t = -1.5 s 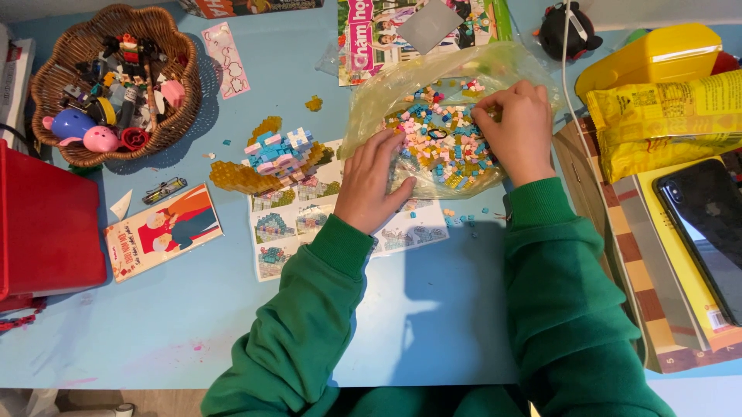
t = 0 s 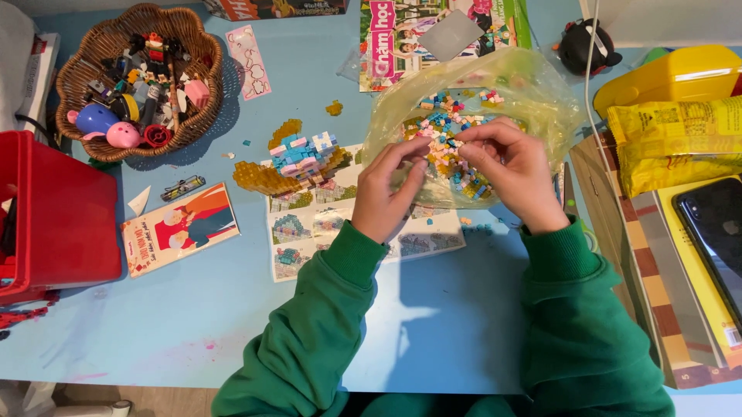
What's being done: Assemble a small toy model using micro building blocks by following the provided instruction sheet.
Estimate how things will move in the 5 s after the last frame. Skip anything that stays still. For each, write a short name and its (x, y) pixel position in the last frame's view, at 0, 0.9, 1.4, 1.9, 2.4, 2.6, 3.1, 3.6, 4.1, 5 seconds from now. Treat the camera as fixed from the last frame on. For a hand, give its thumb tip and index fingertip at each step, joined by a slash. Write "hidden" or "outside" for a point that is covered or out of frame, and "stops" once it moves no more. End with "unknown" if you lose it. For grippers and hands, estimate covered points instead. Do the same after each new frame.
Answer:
left hand: (423, 165)/(430, 138) (398, 174)/(411, 156) (400, 177)/(409, 160) (401, 183)/(407, 167) (429, 195)/(432, 193) (430, 197)/(434, 196) (426, 197)/(433, 185) (415, 194)/(417, 168) (447, 185)/(465, 158) (428, 181)/(444, 164)
right hand: (461, 150)/(461, 138) (432, 156)/(429, 145) (446, 144)/(438, 144) (471, 145)/(467, 136) (479, 185)/(477, 177) (488, 183)/(493, 177) (464, 194)/(464, 187) (438, 191)/(432, 172) (540, 174)/(564, 148) (509, 155)/(499, 147)

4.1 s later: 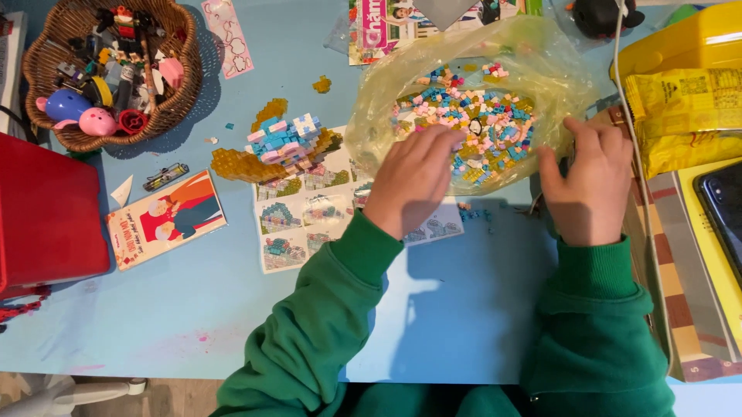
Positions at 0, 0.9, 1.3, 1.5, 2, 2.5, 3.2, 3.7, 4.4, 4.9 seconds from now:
left hand: (443, 162)/(462, 132) (422, 158)/(439, 139) (413, 151)/(440, 122) (409, 152)/(431, 124) (412, 155)/(429, 129) (420, 161)/(429, 135) (429, 167)/(442, 160) (420, 164)/(433, 145) (404, 157)/(430, 139) (406, 160)/(424, 130)
right hand: (544, 148)/(571, 118) (511, 127)/(500, 119) (506, 130)/(502, 122) (511, 130)/(506, 127) (506, 128)/(497, 123) (503, 130)/(496, 127) (470, 163)/(465, 159) (483, 160)/(479, 153) (455, 150)/(443, 137) (470, 142)/(461, 135)

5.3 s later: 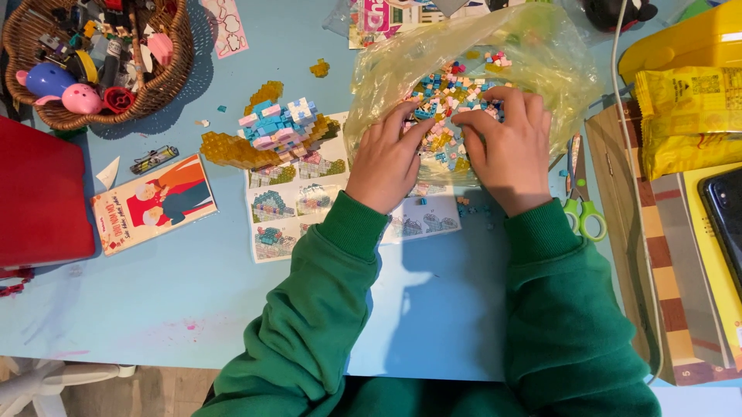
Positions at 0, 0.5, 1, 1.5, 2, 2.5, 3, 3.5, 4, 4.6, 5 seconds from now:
yellow plastic bag of micro blocks: (468, 95) (469, 96) (469, 95) (471, 96) (466, 99) (471, 99) (481, 97) (485, 96) stops
left hand: (412, 152)/(432, 122) (412, 154)/(434, 130) (419, 157)/(436, 152) (417, 153)/(440, 137) (387, 131)/(412, 83) (395, 132)/(412, 78) (409, 138)/(419, 93) (414, 141)/(421, 95) (417, 141)/(420, 95) (417, 142)/(422, 96) (414, 139)/(418, 87)
right hand: (470, 127)/(460, 125) (473, 120)/(462, 113) (479, 116)/(466, 100) (461, 120)/(452, 100) (455, 136)/(449, 127) (484, 144)/(491, 111) (516, 116)/(505, 91) (529, 113)/(518, 89) (518, 105)/(519, 91) (519, 83)/(516, 72) (522, 90)/(515, 83)

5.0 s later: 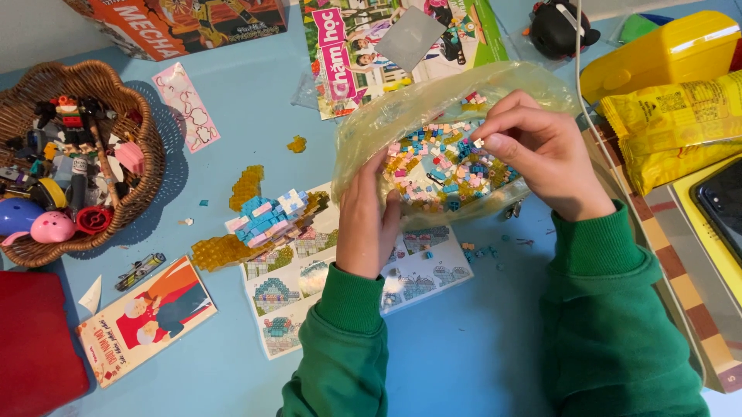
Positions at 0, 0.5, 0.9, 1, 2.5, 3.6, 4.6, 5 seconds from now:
left hand: (390, 196)/(383, 150) (380, 182)/(384, 142) (378, 180)/(371, 133) (379, 180)/(372, 133) (382, 185)/(368, 136) (383, 186)/(376, 139) (382, 188)/(368, 138) (383, 189)/(366, 136)
right hand: (480, 141)/(473, 135) (447, 273)/(461, 287) (434, 254)/(437, 249) (446, 210)/(446, 202) (490, 135)/(466, 127) (475, 137)/(471, 134) (481, 98)/(504, 116) (409, 185)/(401, 164)

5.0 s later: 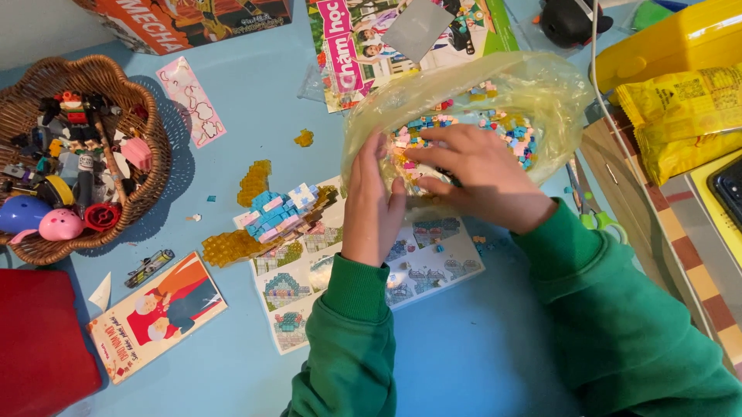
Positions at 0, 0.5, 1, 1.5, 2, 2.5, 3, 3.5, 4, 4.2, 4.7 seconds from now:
left hand: (395, 182)/(377, 128) (388, 187)/(377, 126) (383, 192)/(388, 131) (382, 193)/(392, 130) (383, 196)/(395, 130) (384, 194)/(389, 134) (383, 192)/(381, 137) (379, 201)/(378, 135) (371, 196)/(369, 142) (374, 191)/(362, 136) (388, 175)/(374, 140)
right hand: (421, 177)/(412, 156) (459, 174)/(458, 155) (487, 200)/(492, 176) (496, 176)/(498, 151) (484, 169)/(463, 150) (512, 151)/(498, 133) (476, 153)/(460, 133) (440, 163)/(429, 135) (426, 155)/(426, 147) (418, 152)/(403, 136) (424, 160)/(416, 133)

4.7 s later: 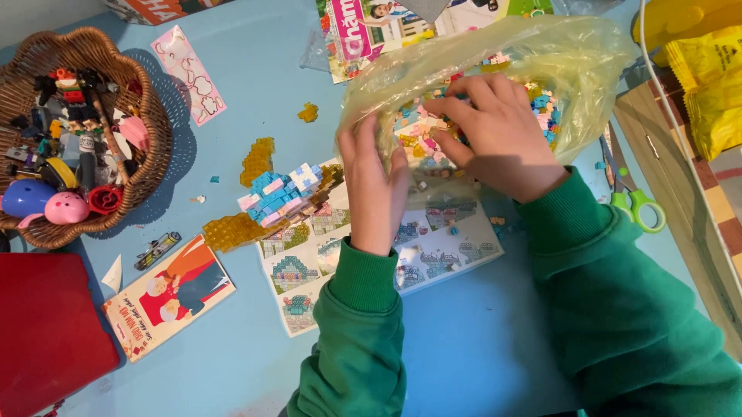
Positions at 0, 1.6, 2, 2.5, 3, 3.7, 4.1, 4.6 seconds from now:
yellow plastic bag of micro blocks: (485, 103) (444, 74) stops
tiny white micro block: hidden hidden (425, 228) (423, 239) (408, 253) (383, 276) (386, 284) hidden
left hand: (397, 150)/(381, 111) (318, 151)/(323, 154) (297, 292)/(306, 274) (411, 308)/(418, 302) (403, 288)/(396, 271) (382, 283)/(372, 276) (388, 293)/(376, 283) (384, 299)/(380, 287)
right hand: (437, 132)/(429, 102) (420, 252)/(412, 228) (439, 226)/(433, 215) (436, 235)/(429, 222) (423, 268)/(422, 246) (405, 274)/(396, 259) (401, 279)/(388, 269) (388, 299)/(384, 295)

